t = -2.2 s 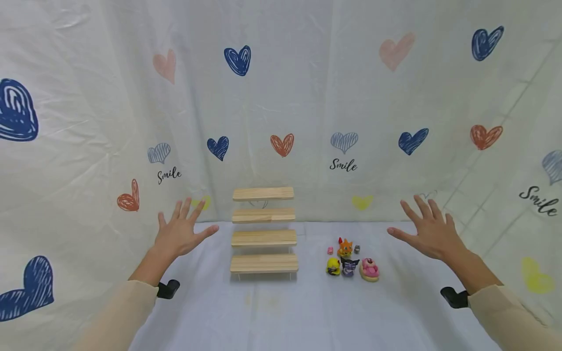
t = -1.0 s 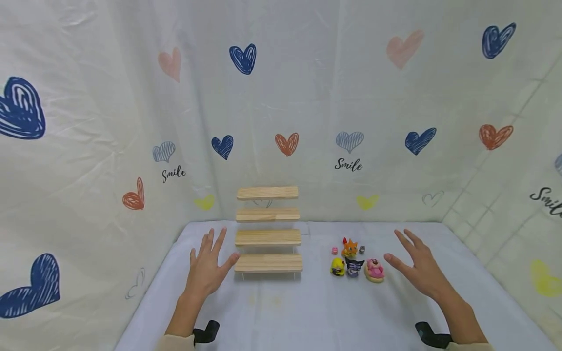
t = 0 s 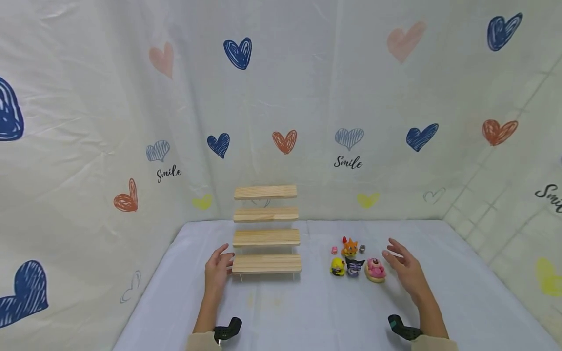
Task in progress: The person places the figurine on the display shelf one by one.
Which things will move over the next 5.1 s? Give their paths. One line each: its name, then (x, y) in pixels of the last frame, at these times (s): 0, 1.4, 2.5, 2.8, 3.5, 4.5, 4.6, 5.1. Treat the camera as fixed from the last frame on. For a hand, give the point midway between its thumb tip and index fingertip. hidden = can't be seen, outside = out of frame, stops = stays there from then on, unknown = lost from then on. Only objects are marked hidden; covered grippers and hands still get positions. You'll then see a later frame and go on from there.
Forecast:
pink bear figurine: (376, 270) (375, 269) (376, 267) (377, 264) (376, 254) (345, 250) (339, 251) (307, 259)
left hand: (236, 250) (243, 261) stops
right hand: (395, 245) (384, 268) (385, 266) (386, 264) (384, 251) (353, 248) (347, 250) (314, 259)

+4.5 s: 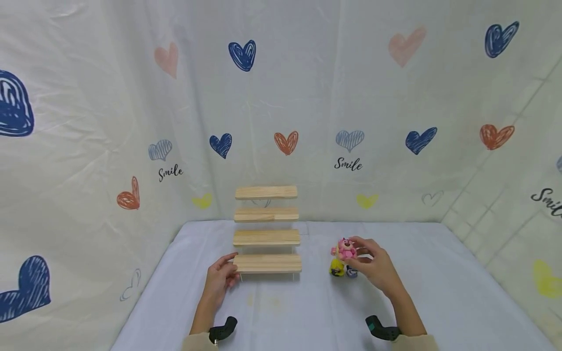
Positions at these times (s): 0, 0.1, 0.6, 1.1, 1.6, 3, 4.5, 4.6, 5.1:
pink bear figurine: (345, 251) (339, 251) (307, 259) (290, 256) (276, 248) (251, 236) (246, 234) stops
right hand: (353, 249) (347, 250) (314, 259) (296, 255) (282, 247) (256, 235) stops

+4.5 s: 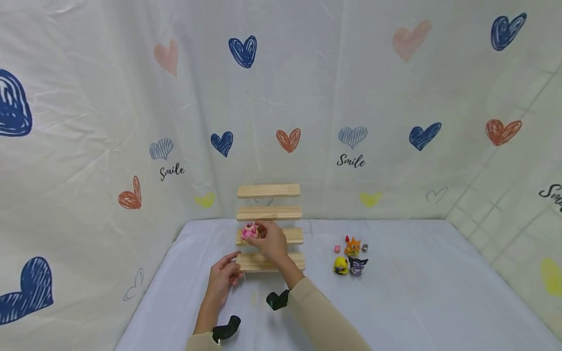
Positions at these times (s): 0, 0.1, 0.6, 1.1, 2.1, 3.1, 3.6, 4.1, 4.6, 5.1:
right hand: (257, 231) (257, 231) (261, 232) (301, 256) (372, 248) (365, 260) (364, 262) (365, 262) (366, 258) (366, 251)

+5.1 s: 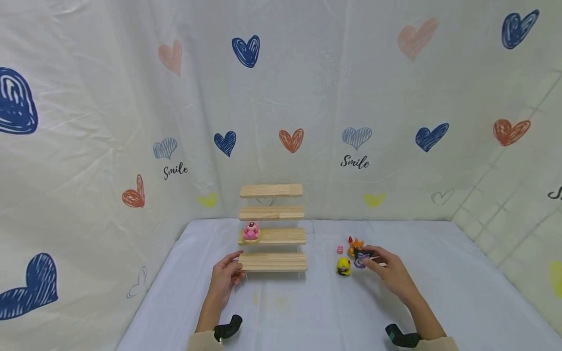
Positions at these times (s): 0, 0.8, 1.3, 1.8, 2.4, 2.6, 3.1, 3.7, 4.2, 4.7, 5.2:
black and purple Kuromi figurine: (361, 258) (339, 256) (313, 254) (294, 237) (278, 230) stops
right hand: (369, 254) (346, 254) (320, 252) (301, 235) (285, 227) (282, 226) (281, 226) (280, 227) (285, 229) (318, 238) (355, 247)

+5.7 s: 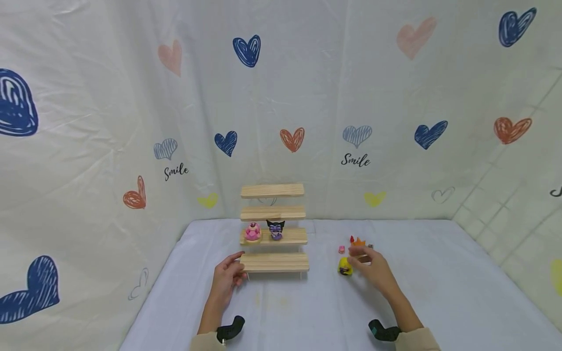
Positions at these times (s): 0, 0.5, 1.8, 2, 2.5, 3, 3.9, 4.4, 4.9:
yellow Pikachu figurine: (345, 266) (346, 266) (346, 264) (346, 263) (340, 259) (330, 254) (314, 234) (304, 230) (299, 230)
right hand: (357, 255) (354, 261) (354, 263) (353, 261) (347, 255) (338, 251) (321, 231) (311, 226) (305, 226)

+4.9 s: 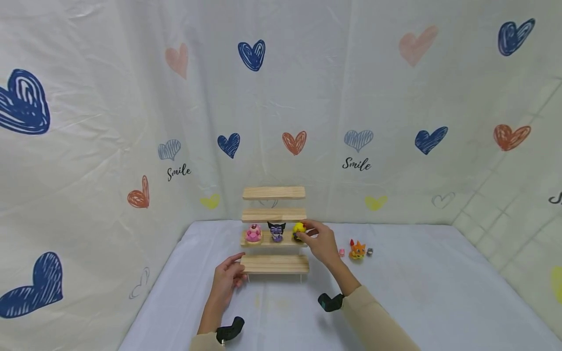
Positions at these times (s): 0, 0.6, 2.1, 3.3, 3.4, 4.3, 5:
right hand: (306, 228) (305, 228) (344, 235) (379, 246) stops

